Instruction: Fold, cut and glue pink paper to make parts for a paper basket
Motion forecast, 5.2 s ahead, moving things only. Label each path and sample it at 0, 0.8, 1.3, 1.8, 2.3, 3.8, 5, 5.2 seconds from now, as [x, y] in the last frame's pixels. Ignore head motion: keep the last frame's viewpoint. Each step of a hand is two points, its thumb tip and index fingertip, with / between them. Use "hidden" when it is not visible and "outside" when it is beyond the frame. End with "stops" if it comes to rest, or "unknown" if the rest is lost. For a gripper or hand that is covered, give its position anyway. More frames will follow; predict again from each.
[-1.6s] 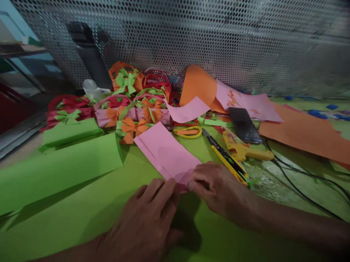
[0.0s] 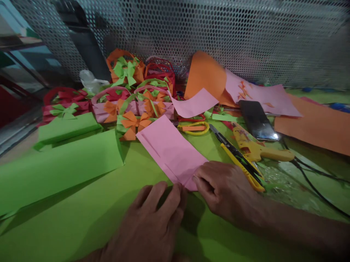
left hand: [182, 226]/[183, 203] [180, 214]/[183, 204] [179, 216]/[181, 206] [182, 215]/[183, 202] [190, 246]/[182, 204] [198, 250]/[185, 198] [196, 243]/[191, 194] [182, 210]/[185, 188]
right hand: [201, 178]/[207, 190] [202, 178]/[207, 188] [202, 178]/[208, 190] [202, 178]/[207, 189] [203, 178]/[206, 189] [208, 197]/[193, 194] [203, 183]/[191, 177] [197, 187]/[188, 167]

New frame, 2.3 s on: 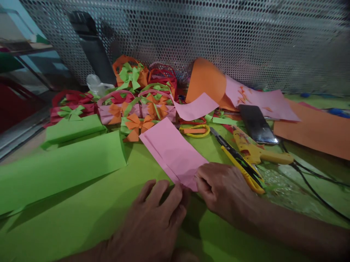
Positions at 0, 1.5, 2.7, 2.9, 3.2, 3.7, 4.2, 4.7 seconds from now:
left hand: [191, 247]/[183, 205] [199, 251]/[186, 199] [197, 244]/[192, 195] [183, 209]/[186, 188] [177, 189]/[185, 190] [182, 208]/[182, 194] [175, 202]/[185, 196] [179, 201]/[176, 202]
right hand: [204, 179]/[207, 190] [208, 198]/[194, 196] [204, 184]/[192, 179] [198, 188]/[190, 169] [206, 205]/[203, 211] [206, 203]/[190, 199] [195, 190]/[199, 205] [201, 184]/[210, 195]

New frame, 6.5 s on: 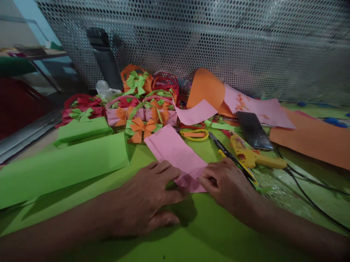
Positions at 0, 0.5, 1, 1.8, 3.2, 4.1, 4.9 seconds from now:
left hand: [180, 222]/[188, 198] [180, 222]/[180, 206] [187, 253]/[204, 207] [188, 234]/[199, 207] [179, 227]/[188, 210] [184, 181]/[181, 186] [192, 197]/[176, 202]
right hand: [207, 178]/[214, 188] [205, 178]/[212, 188] [200, 176]/[202, 181] [193, 190]/[202, 199] [212, 195]/[217, 194] [209, 189]/[219, 195] [209, 186]/[210, 191]

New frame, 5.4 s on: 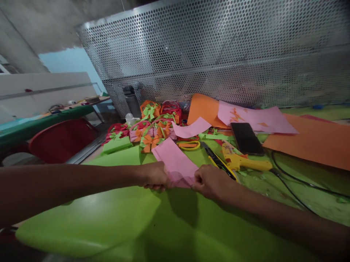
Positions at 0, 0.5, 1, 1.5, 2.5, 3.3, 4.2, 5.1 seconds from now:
folded pink paper strip: [176, 163] [173, 163] [172, 162] [174, 163] [168, 167] [168, 177] [165, 185] [169, 178]
left hand: [175, 188]/[165, 190] [179, 198]/[179, 183] [183, 208]/[181, 188] [183, 206]/[182, 188] [170, 192]/[172, 174] [164, 193]/[167, 192] unknown
right hand: [196, 185]/[200, 189] [195, 186]/[200, 190] [185, 181]/[196, 183] [190, 179]/[199, 181] [201, 176]/[196, 175] [183, 191]/[177, 186] [185, 192]/[180, 192] [184, 209]/[177, 213]

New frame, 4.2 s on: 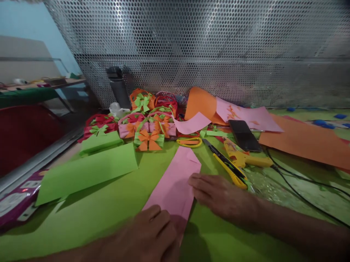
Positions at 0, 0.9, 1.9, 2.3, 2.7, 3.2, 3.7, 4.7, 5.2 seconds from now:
folded pink paper strip: [174, 189] [176, 180] [180, 176] stops
right hand: [199, 196]/[192, 196] [198, 214]/[191, 220] [192, 214]/[187, 208] [194, 214]/[188, 211] [193, 214]/[188, 210] [187, 220]/[189, 213] [184, 225]/[190, 214] [183, 229]/[189, 213] [185, 228]/[193, 220]

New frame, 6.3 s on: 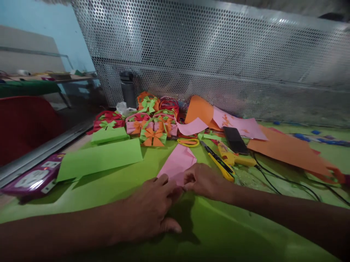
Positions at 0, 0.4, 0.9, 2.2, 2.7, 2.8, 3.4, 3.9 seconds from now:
left hand: [183, 238]/[179, 198] [185, 234]/[176, 198] [185, 229]/[179, 199] [174, 220]/[171, 208] [174, 215]/[174, 206] [175, 213]/[175, 204] [174, 210]/[174, 203] [172, 209]/[175, 205]
right hand: [189, 187]/[188, 190] [187, 187]/[188, 190] [185, 186]/[189, 190] [184, 187]/[189, 190] [183, 190]/[192, 190] [187, 188]/[197, 190] [192, 188]/[201, 191] [194, 188]/[203, 191]

